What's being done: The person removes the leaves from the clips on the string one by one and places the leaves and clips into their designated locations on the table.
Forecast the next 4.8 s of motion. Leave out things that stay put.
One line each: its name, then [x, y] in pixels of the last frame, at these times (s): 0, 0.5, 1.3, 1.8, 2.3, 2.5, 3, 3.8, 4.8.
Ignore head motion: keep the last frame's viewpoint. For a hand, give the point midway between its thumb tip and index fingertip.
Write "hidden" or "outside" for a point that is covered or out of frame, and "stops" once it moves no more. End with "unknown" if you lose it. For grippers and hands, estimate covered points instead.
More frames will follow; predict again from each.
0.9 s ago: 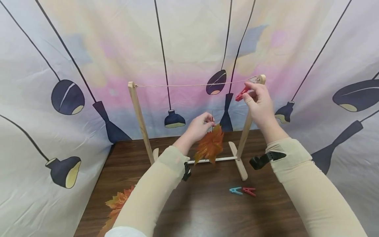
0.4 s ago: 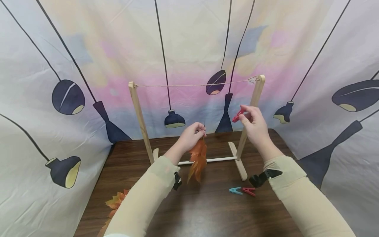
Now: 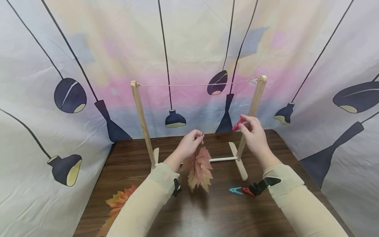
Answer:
orange maple leaf: [200, 169] [198, 174] [181, 168] [171, 167] [157, 174] [153, 177] [145, 181] [134, 187] [119, 192]
red clothespin: [239, 124] [238, 130] [237, 139] [237, 145] [238, 148] [237, 151] [237, 155] [235, 161] [235, 167]
left hand: [198, 137] [199, 145] [185, 145] [176, 148] [169, 151] [165, 153] [159, 156] [144, 158] [131, 167]
right hand: [236, 120] [234, 126] [235, 134] [235, 140] [236, 144] [235, 146] [235, 151] [234, 156] [234, 163]

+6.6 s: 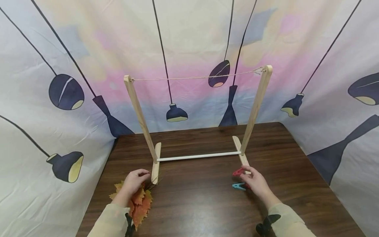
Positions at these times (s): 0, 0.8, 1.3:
orange maple leaf: [136, 197] [127, 199] [123, 200]
right hand: [237, 172] [238, 177] [239, 180]

